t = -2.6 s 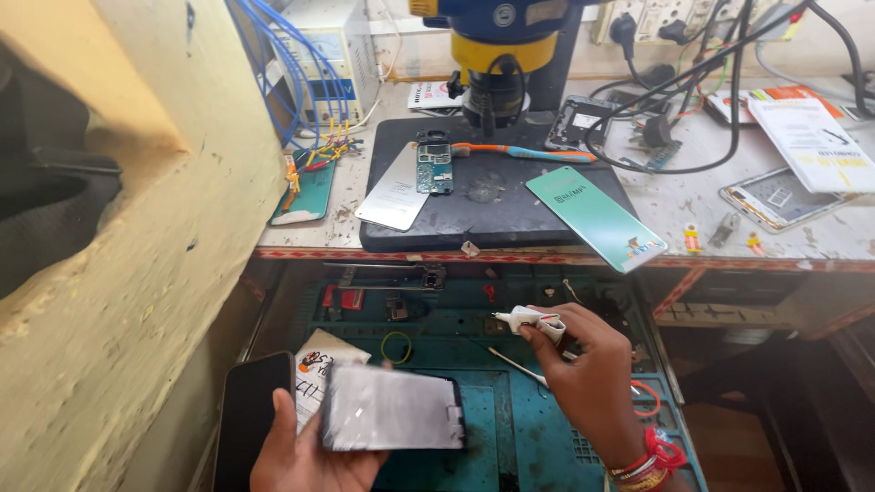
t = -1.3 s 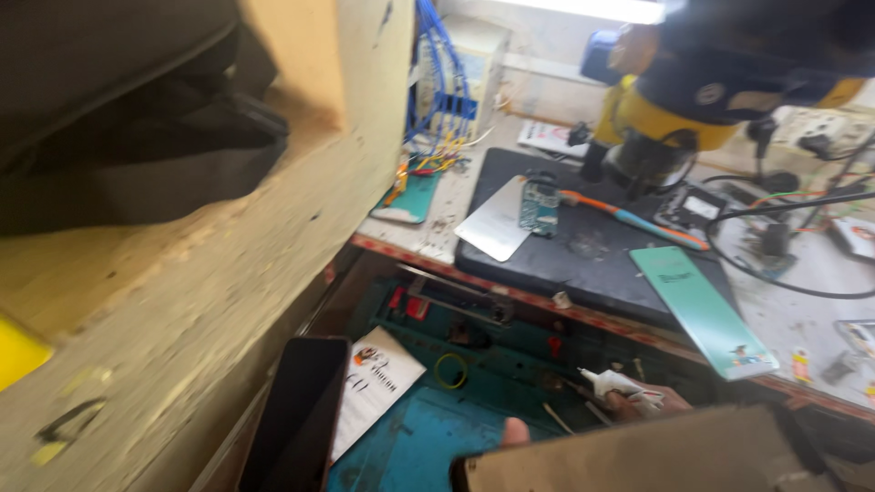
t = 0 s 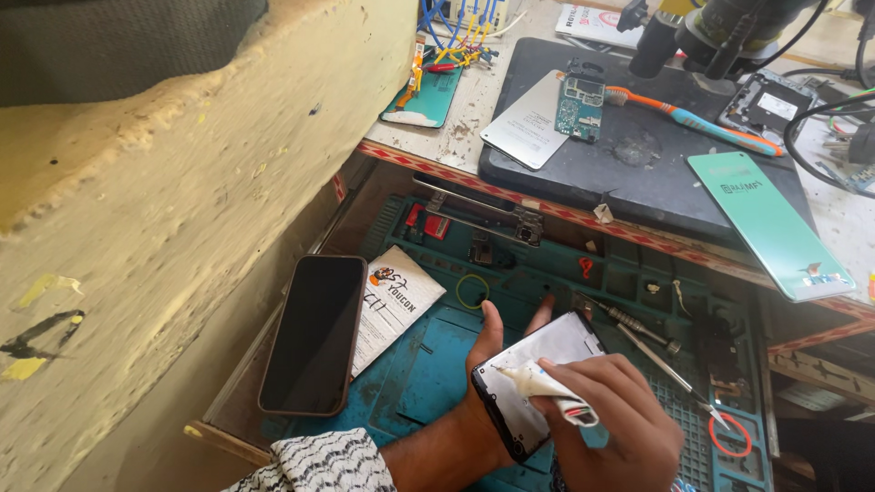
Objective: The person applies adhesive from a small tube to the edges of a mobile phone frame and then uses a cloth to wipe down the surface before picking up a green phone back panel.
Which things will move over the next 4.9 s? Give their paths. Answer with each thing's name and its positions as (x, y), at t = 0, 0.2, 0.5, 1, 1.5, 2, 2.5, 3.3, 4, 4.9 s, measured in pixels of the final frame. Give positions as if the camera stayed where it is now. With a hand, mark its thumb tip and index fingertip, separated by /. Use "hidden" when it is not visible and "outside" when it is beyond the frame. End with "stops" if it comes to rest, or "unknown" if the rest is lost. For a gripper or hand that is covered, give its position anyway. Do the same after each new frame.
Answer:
small white adhesive tube: (544, 388) (537, 388) (528, 392) (528, 394) (527, 393) (530, 388) (531, 387) (537, 381) (541, 381) (555, 371)
right hand: (536, 399)/(550, 364) (530, 399)/(544, 363) (520, 405)/(533, 368) (524, 406)/(534, 371) (538, 407)/(537, 367) (531, 406)/(541, 368) (530, 404)/(541, 366) (533, 397)/(548, 364) (538, 393)/(551, 361) (556, 383)/(565, 351)

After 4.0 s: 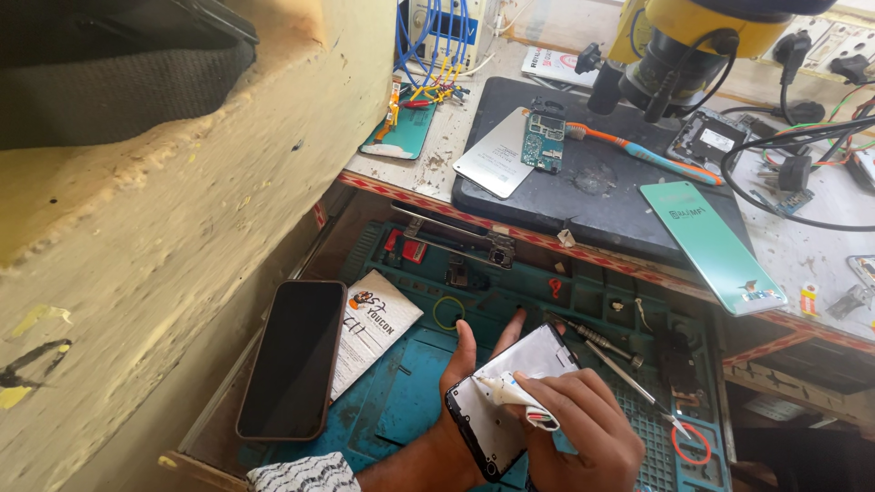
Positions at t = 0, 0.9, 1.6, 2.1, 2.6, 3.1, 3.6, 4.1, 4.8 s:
small white adhesive tube: (514, 396) (526, 386) (532, 379) (536, 375) (535, 378) (542, 372) (542, 372) (548, 368) (551, 367)
right hand: (512, 409)/(523, 376) (528, 398)/(535, 366) (537, 398)/(542, 363) (540, 388)/(549, 360) (540, 392)/(548, 363) (544, 382)/(554, 358) (544, 382)/(554, 357) (547, 377)/(559, 354) (550, 376)/(562, 353)

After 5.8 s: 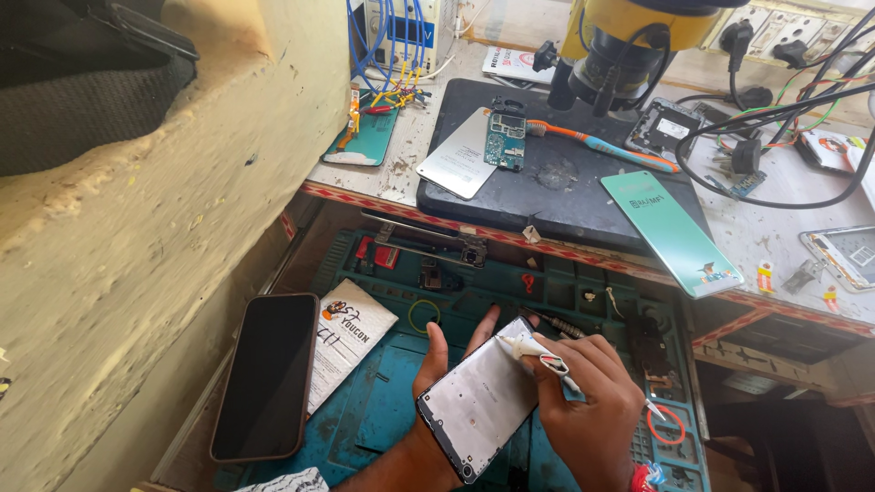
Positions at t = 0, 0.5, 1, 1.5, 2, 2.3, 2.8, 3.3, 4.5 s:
small white adhesive tube: (533, 353) (536, 348) (540, 344) (546, 342) (546, 341) (545, 337) (544, 337) (548, 335) (549, 331)
right hand: (535, 359)/(539, 333) (540, 356)/(543, 334) (541, 354)/(546, 330) (546, 349)/(551, 326) (547, 350)/(551, 328) (548, 345)/(553, 324) (547, 345)/(552, 324) (552, 346)/(553, 324) (548, 339)/(554, 319)

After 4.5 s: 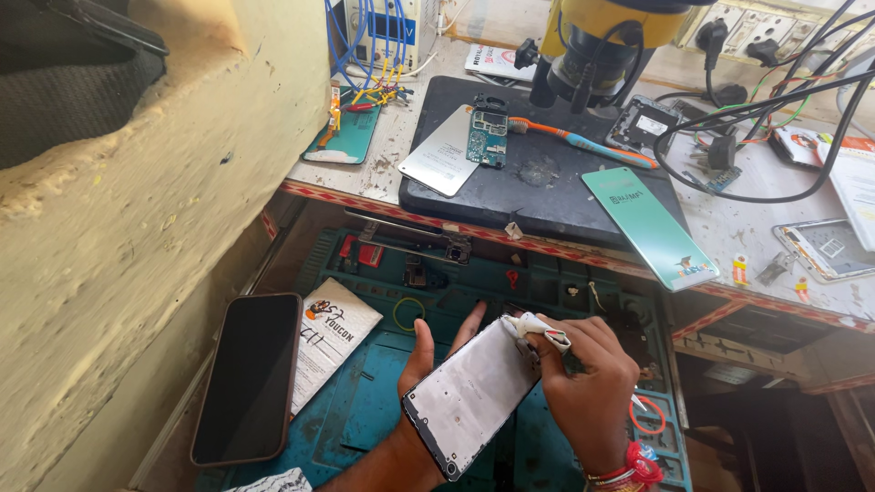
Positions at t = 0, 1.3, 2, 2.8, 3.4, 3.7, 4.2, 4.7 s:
silver phone frame with black edges: (472, 396) (475, 397) (477, 396) (474, 392) (424, 452) (460, 436) (446, 371) (465, 402)
small white adhesive tube: (536, 328) (548, 325) (550, 326) (587, 315) (609, 313) stops
left hand: (410, 319)/(488, 308) (415, 319)/(492, 311) (416, 317)/(493, 309) (414, 320)/(512, 343) (360, 373)/(450, 397) (401, 389)/(491, 407) (332, 365)/(433, 318) (384, 354)/(477, 349)
right hand: (535, 336)/(541, 316) (545, 330)/(549, 313) (548, 328)/(552, 312) (581, 321)/(592, 306) (601, 318)/(613, 298) (597, 320)/(610, 300) (603, 321)/(615, 302) (595, 322)/(607, 304)

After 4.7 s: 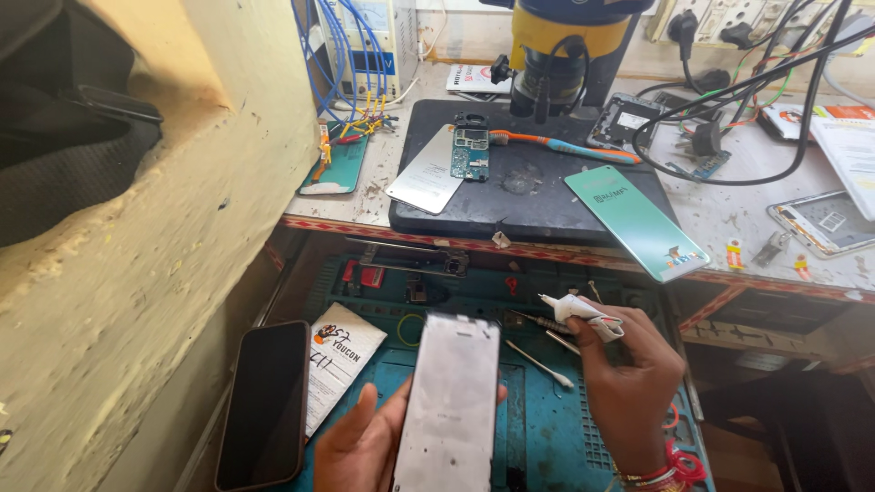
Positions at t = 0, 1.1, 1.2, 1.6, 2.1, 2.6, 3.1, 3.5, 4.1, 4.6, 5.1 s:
silver phone frame with black edges: (450, 410) (440, 423) (439, 428) (429, 438) (427, 430) (428, 433) (427, 433) (428, 433) (429, 434) (437, 431) (440, 430)
small white adhesive tube: (582, 312) (496, 351) (487, 355) (446, 415) (418, 420) (417, 423) (418, 418) (418, 416) (422, 409) stops
left hand: (363, 372)/(462, 356) (354, 412)/(427, 369) (351, 420)/(422, 371) (345, 450)/(424, 386) (352, 454)/(420, 384) (355, 454)/(413, 383) (354, 457)/(413, 384) (356, 456)/(420, 385) (357, 453)/(420, 385) (366, 452)/(425, 394) (374, 453)/(432, 401)
right hand: (572, 317)/(582, 299) (492, 363)/(498, 331) (481, 366)/(488, 334) (435, 424)/(444, 387) (412, 426)/(413, 390) (415, 430)/(412, 393) (417, 425)/(413, 391) (414, 425)/(413, 391) (419, 417)/(420, 385) (419, 409)/(420, 378) (421, 408)/(418, 377)

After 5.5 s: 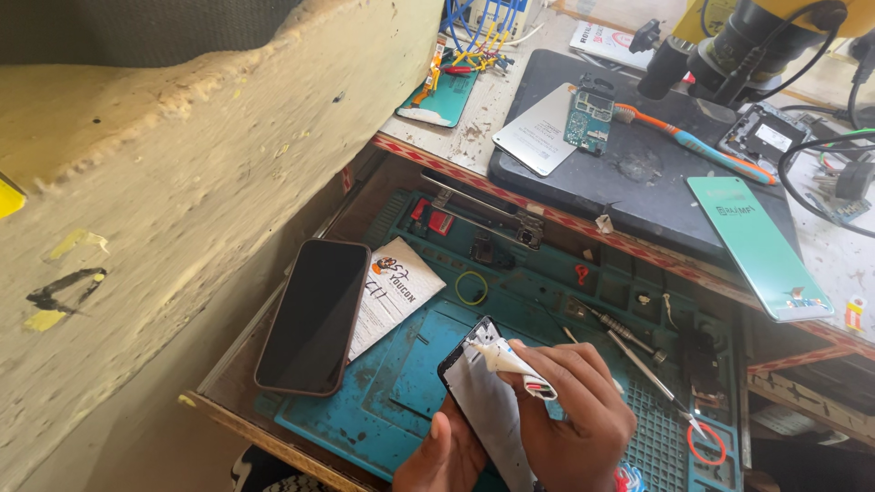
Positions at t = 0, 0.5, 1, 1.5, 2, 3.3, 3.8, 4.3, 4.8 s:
small white adhesive tube: (510, 364) (513, 363) (522, 355) (524, 354) (530, 346) (531, 343) (530, 344) (569, 345) (567, 338)
left hand: (429, 406)/(484, 376) (429, 406)/(484, 376) (431, 409)/(482, 376) (431, 410)/(486, 375) (436, 406)/(485, 373) (436, 407)/(484, 370) (438, 405)/(483, 370) (430, 391)/(484, 346) (440, 383)/(486, 345)
right hand: (512, 371)/(520, 341) (517, 374)/(522, 339) (522, 361)/(530, 331) (524, 361)/(529, 332) (528, 354)/(539, 321) (537, 351)/(541, 318) (531, 350)/(542, 321) (565, 351)/(581, 327) (561, 348)/(567, 327)

